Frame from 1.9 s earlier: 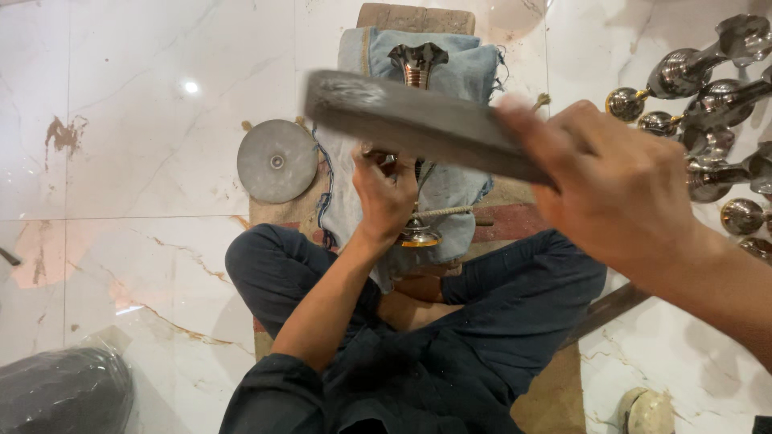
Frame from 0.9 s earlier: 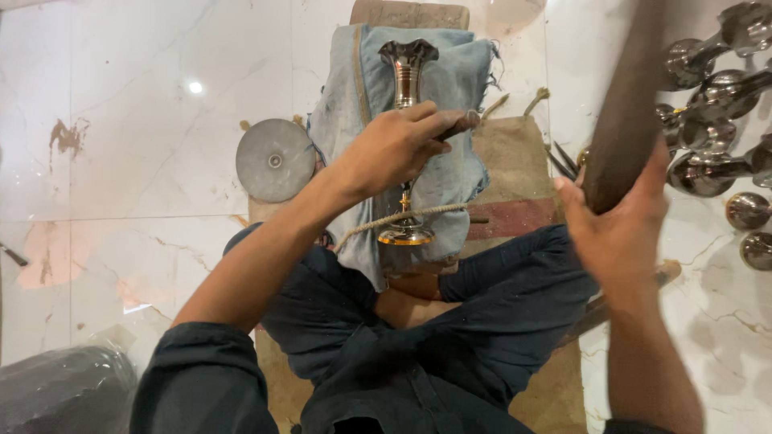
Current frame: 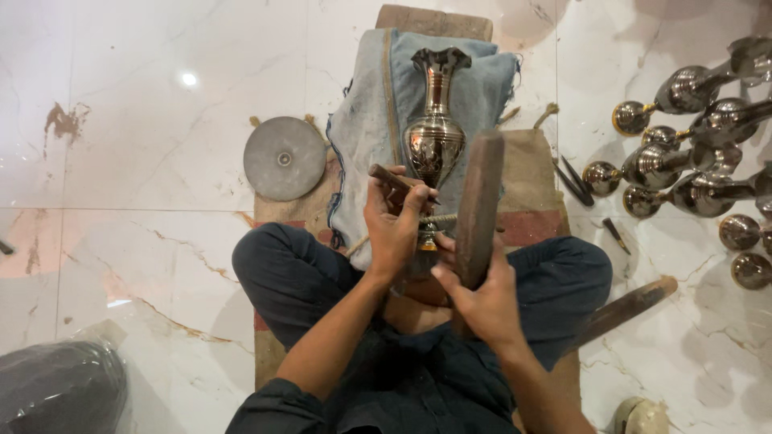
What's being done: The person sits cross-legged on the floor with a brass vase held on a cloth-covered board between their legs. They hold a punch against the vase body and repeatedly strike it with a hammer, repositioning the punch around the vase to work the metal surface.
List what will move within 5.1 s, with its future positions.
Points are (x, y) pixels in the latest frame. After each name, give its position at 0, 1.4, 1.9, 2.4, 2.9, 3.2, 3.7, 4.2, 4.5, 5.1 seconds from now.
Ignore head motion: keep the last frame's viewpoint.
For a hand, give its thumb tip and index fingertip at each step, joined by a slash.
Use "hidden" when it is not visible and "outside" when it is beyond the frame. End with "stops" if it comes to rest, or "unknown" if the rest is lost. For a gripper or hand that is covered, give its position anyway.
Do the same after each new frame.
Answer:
flat dark wooden striking bat: (476, 229) (626, 91) (539, 147) (498, 130) (566, 116) (612, 90) (591, 144) (523, 192) (657, 162) (557, 267)
short metal punch: (401, 184) (440, 119) (393, 161) (398, 164) (416, 133) (421, 123) (459, 123) (472, 118) (483, 126) (490, 185)
left hand: (420, 185)/(403, 169) (458, 136)/(455, 94) (419, 143)/(398, 134) (421, 146)/(399, 135) (443, 133)/(427, 125) (446, 137)/(432, 117) (460, 142)/(465, 112) (463, 142)/(486, 97) (467, 149)/(496, 113) (464, 188)/(494, 188)
right hand: (438, 270)/(464, 235) (615, 164)/(591, 67) (586, 162)/(504, 106) (527, 187)/(478, 100) (609, 148)/(532, 86) (581, 126)/(626, 13) (598, 162)/(601, 80) (513, 225)/(544, 169) (586, 187)/(635, 160) (517, 251)/(546, 254)

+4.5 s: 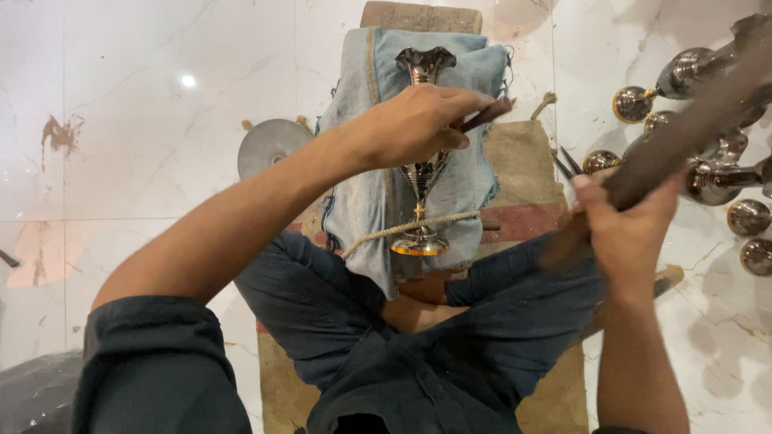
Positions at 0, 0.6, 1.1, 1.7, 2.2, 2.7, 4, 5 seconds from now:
flat dark wooden striking bat: (657, 151) (558, 260) (569, 227) (600, 134) (563, 100) (516, 242) (601, 187) (611, 185)
short metal punch: (475, 121) (486, 181) (502, 148) (466, 113) (433, 107) (396, 214) (441, 88) (500, 117)
shiny brass vase with fluted rim: (422, 152) (422, 152) (422, 152) (422, 152) (422, 152) (437, 145) (424, 149) (424, 149)
left hand: (460, 145)/(488, 106) (459, 185)/(490, 183) (480, 162)/(516, 142) (467, 133)/(484, 97) (448, 122)/(436, 87) (423, 206)/(401, 193) (457, 115)/(447, 54) (484, 144)/(518, 105)
right hand: (584, 179)/(635, 148) (517, 245)/(547, 247) (527, 232)/(586, 201) (607, 176)/(659, 89) (627, 149)/(562, 54) (464, 265)/(506, 232) (598, 209)/(585, 141) (593, 215)/(650, 159)

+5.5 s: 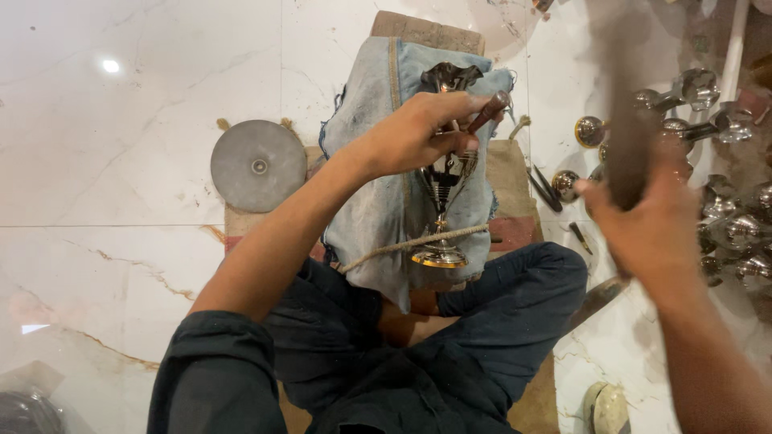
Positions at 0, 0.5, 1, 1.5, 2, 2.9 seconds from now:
flat dark wooden striking bat: (627, 139) (553, 63) (520, 54) (524, 96) (613, 54) (555, 93)
short metal punch: (480, 118) (427, 113) (404, 122) (391, 118) (438, 107) (403, 120)
left hand: (479, 146)/(491, 110) (446, 133)/(438, 111) (429, 126)/(415, 115) (416, 118)/(396, 103) (451, 130)/(449, 92) (428, 125)/(410, 107)
right hand: (581, 185)/(647, 136) (594, 74)/(525, 9) (535, 65)/outside (582, 124)/(515, 44) (595, 105)/(614, 8) (603, 101)/(524, 38)

